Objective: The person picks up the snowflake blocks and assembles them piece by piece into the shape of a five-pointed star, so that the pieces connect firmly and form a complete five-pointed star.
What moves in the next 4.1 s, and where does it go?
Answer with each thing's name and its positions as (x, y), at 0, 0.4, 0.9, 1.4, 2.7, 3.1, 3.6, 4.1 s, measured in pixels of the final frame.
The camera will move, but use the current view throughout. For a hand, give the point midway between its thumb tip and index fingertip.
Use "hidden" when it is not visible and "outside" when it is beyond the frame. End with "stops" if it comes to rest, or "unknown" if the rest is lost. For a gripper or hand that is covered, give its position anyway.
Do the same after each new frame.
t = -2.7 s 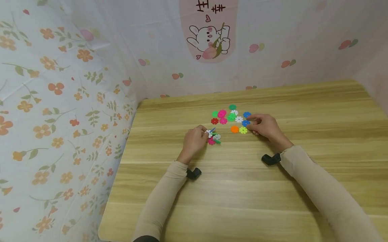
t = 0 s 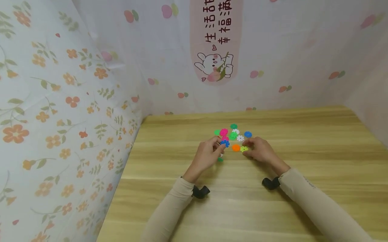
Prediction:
blue snowflake block: (225, 144) (225, 143) (227, 143) (230, 145) (230, 145) (230, 141) (218, 138) (220, 139)
yellow snowflake block: (244, 149) (245, 149) (241, 145) (237, 144) (236, 145) (236, 141) (224, 139) (226, 140)
left hand: (227, 146) (227, 146) (229, 146) (231, 148) (231, 147) (232, 145) (220, 141) (222, 142)
right hand: (245, 150) (247, 149) (245, 143) (242, 141) (239, 142) (240, 137) (242, 144) (239, 147)

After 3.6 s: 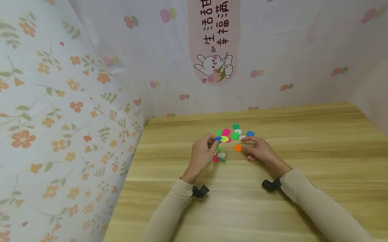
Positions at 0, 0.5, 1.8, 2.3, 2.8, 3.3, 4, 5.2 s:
blue snowflake block: (218, 139) (220, 140) (226, 144) (228, 145) (229, 146) (229, 145) (230, 144) (228, 149)
yellow snowflake block: (225, 139) (227, 141) (231, 146) (234, 148) (236, 149) (236, 149) hidden (233, 152)
left hand: (221, 142) (223, 143) (227, 146) stops
right hand: (243, 144) (241, 148) (243, 140) (239, 140) (240, 140) (239, 141) (239, 140) (255, 130)

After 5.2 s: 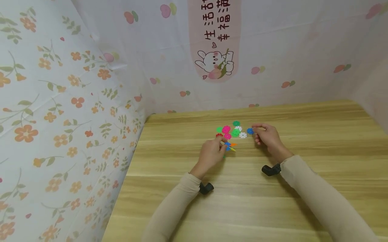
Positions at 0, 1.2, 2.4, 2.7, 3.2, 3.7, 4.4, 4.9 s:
blue snowflake block: (228, 146) (227, 154) stops
blue snowflake block: (250, 131) (251, 131) (235, 137) (230, 138) (228, 139) stops
right hand: (256, 128) (253, 132) (238, 139) (234, 142) (235, 131) (243, 126) (239, 132) (240, 134)

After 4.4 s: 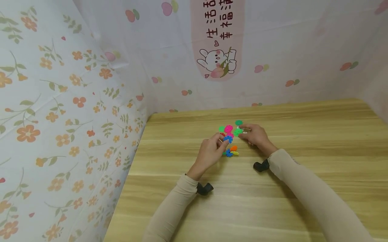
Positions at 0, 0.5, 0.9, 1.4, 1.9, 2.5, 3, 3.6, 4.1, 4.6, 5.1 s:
blue snowflake block: (229, 139) (229, 139) (228, 140) (228, 140) (231, 139) (232, 139) (232, 140) (231, 140) (230, 138) (220, 135) (221, 134)
light green snowflake block: (238, 132) (240, 132) (239, 134) (241, 134) (240, 137) (238, 138) (238, 140) (238, 140) (235, 138) (226, 133) (227, 132)
left hand: (230, 143) (231, 143) (230, 144) (230, 142) (233, 141) (233, 141) (233, 142) (233, 141) (231, 141) (223, 137) (223, 137)
right hand: (241, 132) (243, 133) (245, 135) (246, 135) (242, 133) (242, 135) (241, 137) (240, 136) (238, 135) (249, 122) (249, 132)

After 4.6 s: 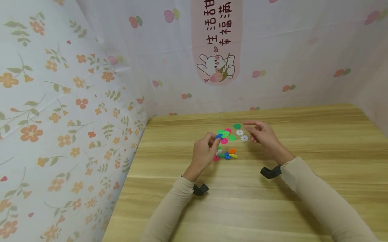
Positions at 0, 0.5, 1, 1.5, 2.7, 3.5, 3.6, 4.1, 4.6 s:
blue snowflake block: (219, 137) (219, 136) (221, 136) (222, 137) (226, 140) stops
light green snowflake block: (225, 134) (226, 134) (228, 135) (228, 135) (232, 140) stops
white snowflake block: (244, 138) (244, 138) (244, 138) (245, 138) (236, 135) (232, 138) stops
left hand: (221, 140) (221, 140) (224, 140) (224, 140) (229, 143) (229, 146) (229, 146) (230, 142) (230, 142)
right hand: (247, 125) (247, 135) (246, 139) (247, 140) (240, 132) (236, 135) (235, 135) (236, 133) (235, 132)

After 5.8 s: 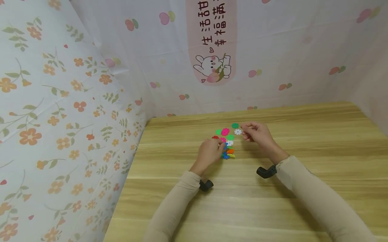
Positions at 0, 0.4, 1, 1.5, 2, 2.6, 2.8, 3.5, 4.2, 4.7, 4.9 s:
red snowflake block: (215, 137) (215, 137) (215, 137) (215, 137) (215, 137) (212, 138) (211, 136) (214, 133) (216, 133) (221, 134) (223, 134)
left hand: (226, 147) (222, 148) (213, 138) (213, 136) (218, 138) (216, 140) (216, 139) (220, 135) (221, 135) (227, 135) (229, 136)
right hand: (245, 127) (246, 129) (247, 131) (246, 130) (249, 130) (242, 130) (240, 131) (240, 134) (245, 134) (243, 131) (240, 130)

